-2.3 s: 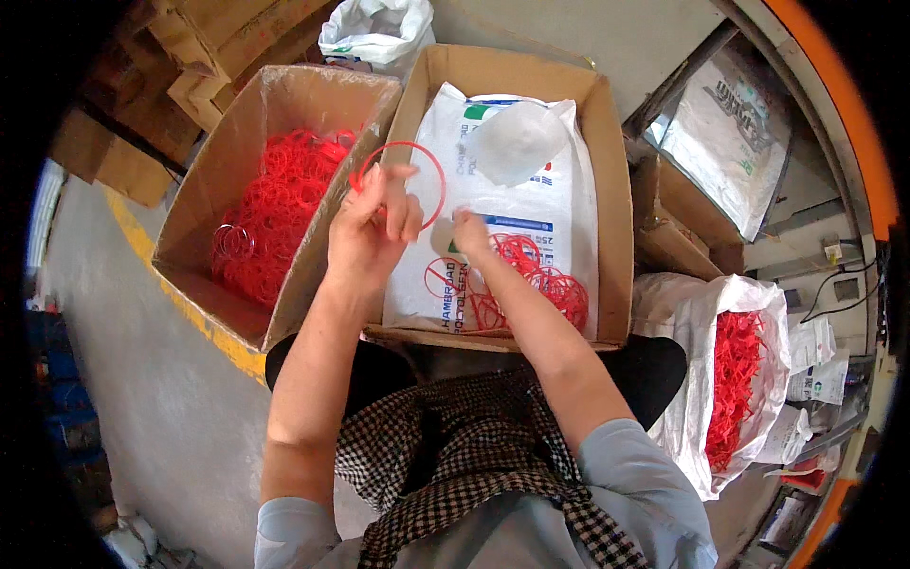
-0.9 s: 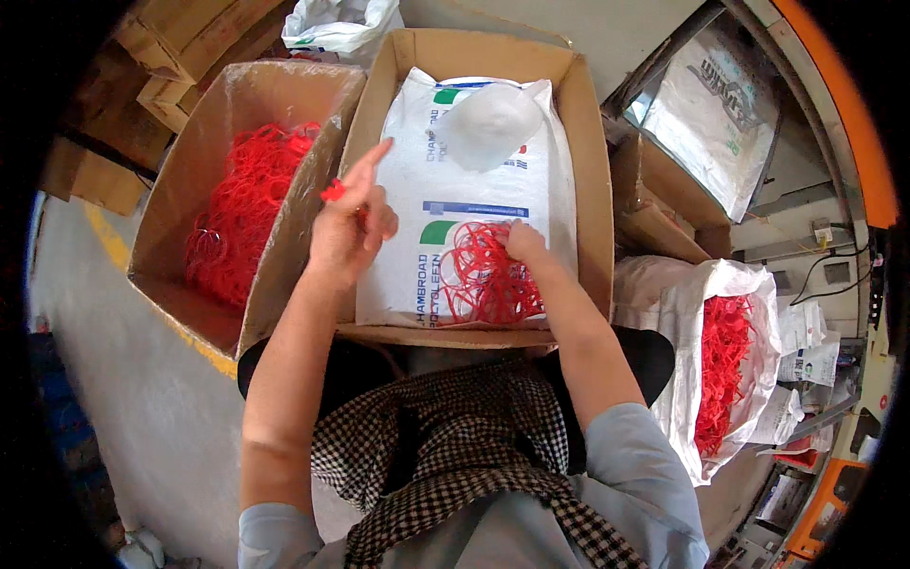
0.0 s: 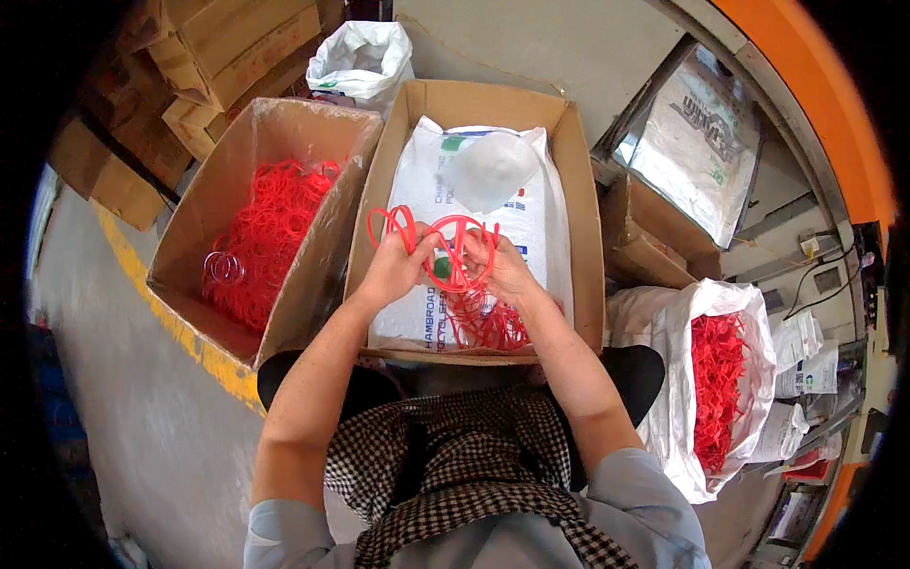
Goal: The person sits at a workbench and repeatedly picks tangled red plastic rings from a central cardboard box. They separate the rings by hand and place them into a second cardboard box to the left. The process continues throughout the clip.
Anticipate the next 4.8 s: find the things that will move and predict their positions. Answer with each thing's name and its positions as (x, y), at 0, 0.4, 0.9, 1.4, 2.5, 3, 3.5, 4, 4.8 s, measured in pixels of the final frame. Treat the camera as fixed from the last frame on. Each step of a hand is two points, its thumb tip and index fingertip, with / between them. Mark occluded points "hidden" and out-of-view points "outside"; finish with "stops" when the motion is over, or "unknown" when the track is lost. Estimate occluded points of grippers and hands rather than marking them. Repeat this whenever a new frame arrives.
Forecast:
bundle of red plastic rings: (398, 229) (392, 224) (387, 229) (389, 225) (395, 220) (429, 228) (437, 250) (374, 221) (388, 221)
bunch of red plastic offcuts: (488, 242) (486, 239) (484, 238) (472, 240) (462, 234) (507, 211) (510, 196) (481, 261) (481, 224)
left hand: (436, 235)/(437, 246) (433, 227)/(433, 240) (440, 236)/(437, 241) (437, 232)/(433, 247) (429, 229)/(428, 239) (409, 209)/(439, 239) (473, 273)/(486, 280) (422, 220)/(422, 213) (426, 219)/(424, 242)
right hand: (468, 235)/(462, 241) (474, 235)/(468, 241) (465, 232)/(462, 242) (449, 240)/(442, 251) (448, 240)/(451, 246) (498, 192)/(483, 206) (502, 182)/(492, 195) (475, 268)/(490, 263) (466, 227)/(465, 233)

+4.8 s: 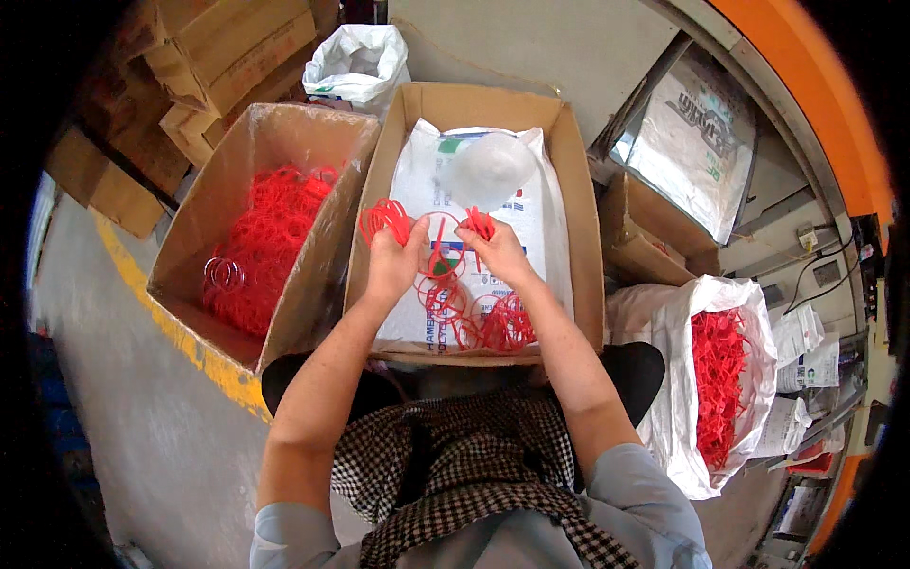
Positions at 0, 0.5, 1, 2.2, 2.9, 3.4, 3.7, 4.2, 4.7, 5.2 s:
bundle of red plastic rings: (387, 223) (402, 220) (366, 239) (389, 224) (353, 220) (378, 223) (362, 214) (327, 225) (393, 217) (343, 218)
bunch of red plastic offcuts: (479, 225) (464, 212) (457, 215) (463, 216) (431, 292) (462, 216) (479, 221) (416, 264) (483, 218) (405, 319)
left hand: (425, 221)/(423, 243) (435, 220)/(436, 243) (390, 207)/(410, 225) (433, 234)/(433, 235) (376, 198)/(390, 194) (427, 234)/(427, 236) (401, 205)/(409, 219) (373, 208)/(379, 206) (430, 231)/(428, 230) (361, 191)/(369, 203)
right hand: (464, 228)/(464, 234) (448, 212)/(445, 219) (464, 193)/(454, 203) (461, 207)/(454, 213) (435, 292)/(434, 286) (451, 225)/(452, 237) (465, 230)/(463, 233) (411, 274)/(417, 278) (466, 207)/(461, 213) (402, 323)/(402, 311)

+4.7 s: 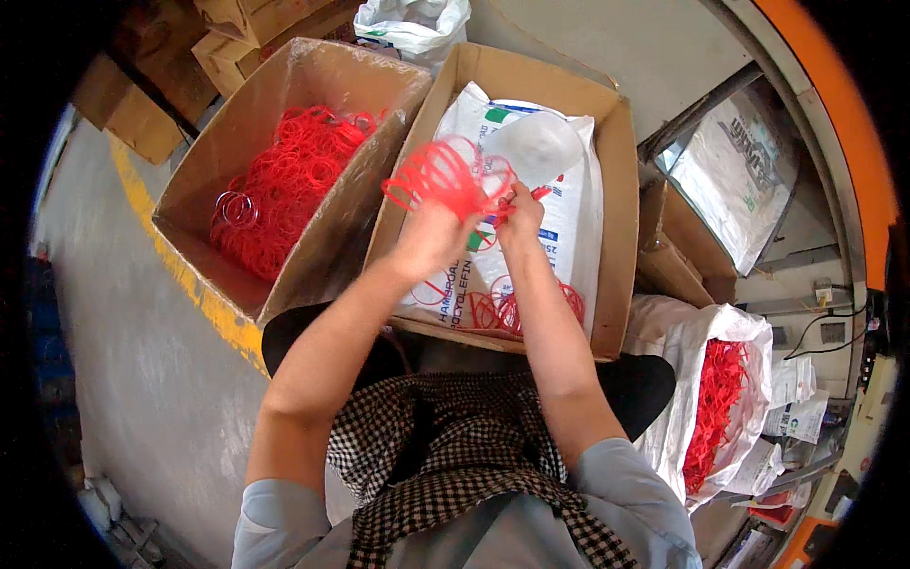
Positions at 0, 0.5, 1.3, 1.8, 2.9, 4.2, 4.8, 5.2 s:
bundle of red plastic rings: (437, 179) (383, 171) (420, 172) (398, 166) (395, 192) hidden hidden hidden
tangled pile of red plastic rings: (526, 309) (526, 309) (526, 309) (526, 309) (526, 309) (526, 309) (479, 299) (446, 276)
bunch of red plastic offcuts: (526, 198) (421, 285) (490, 190) (472, 225) (498, 201) (719, 378) hidden hidden
red plastic ring with crossbars: (431, 286) (424, 286) (448, 188) hidden hidden hidden hidden hidden
red plastic ring with crossbars: (479, 235) (479, 235) (479, 235) (471, 237) (465, 207) hidden hidden hidden
left hand: (475, 203)/(472, 200) (409, 146)/(416, 161) (433, 163)/(435, 178) (391, 133)/(411, 126) (452, 184)/(450, 194) (253, 115)/(255, 122) (447, 190)/(447, 196) (431, 188)/(422, 186)
right hand: (510, 183)/(504, 188) (417, 289)/(419, 276) (477, 195)/(480, 185) (470, 235)/(486, 228) (485, 211)/(494, 197) (704, 377)/(734, 377) (479, 288)/(508, 269) (472, 275)/(484, 268)

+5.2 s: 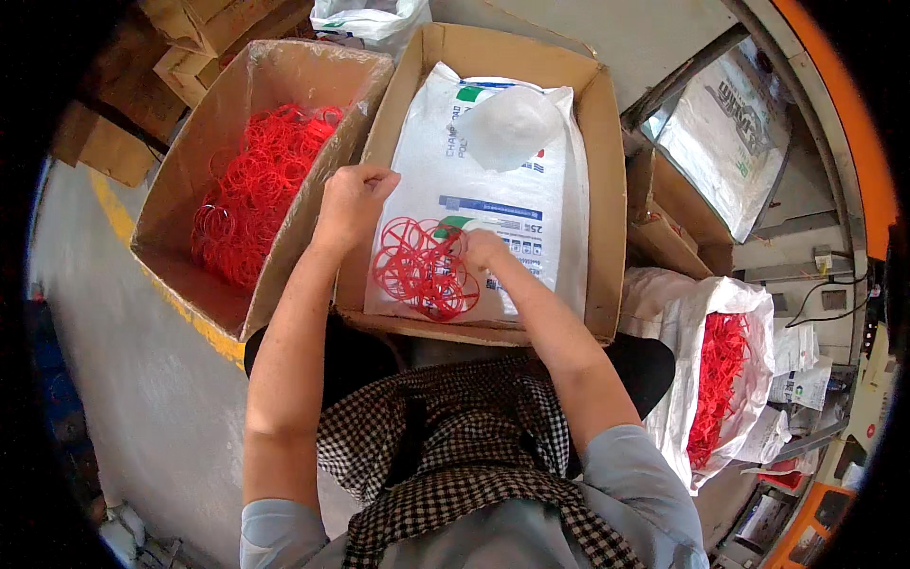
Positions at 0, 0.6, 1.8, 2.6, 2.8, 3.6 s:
small cluster of red plastic rings: hidden (438, 218) (491, 204) (473, 208) (444, 192) (462, 225)
left hand: (394, 181)/(386, 179) (417, 201)/(402, 171) (478, 206)/(474, 205) (449, 183)/(456, 196) (421, 173)/(433, 184) (442, 197)/(450, 209)
right hand: (455, 262)/(468, 253) (459, 208)/(466, 199) (483, 220)/(491, 206) (515, 193)/(504, 194) (596, 173)/(576, 181) (494, 212)/(499, 203)

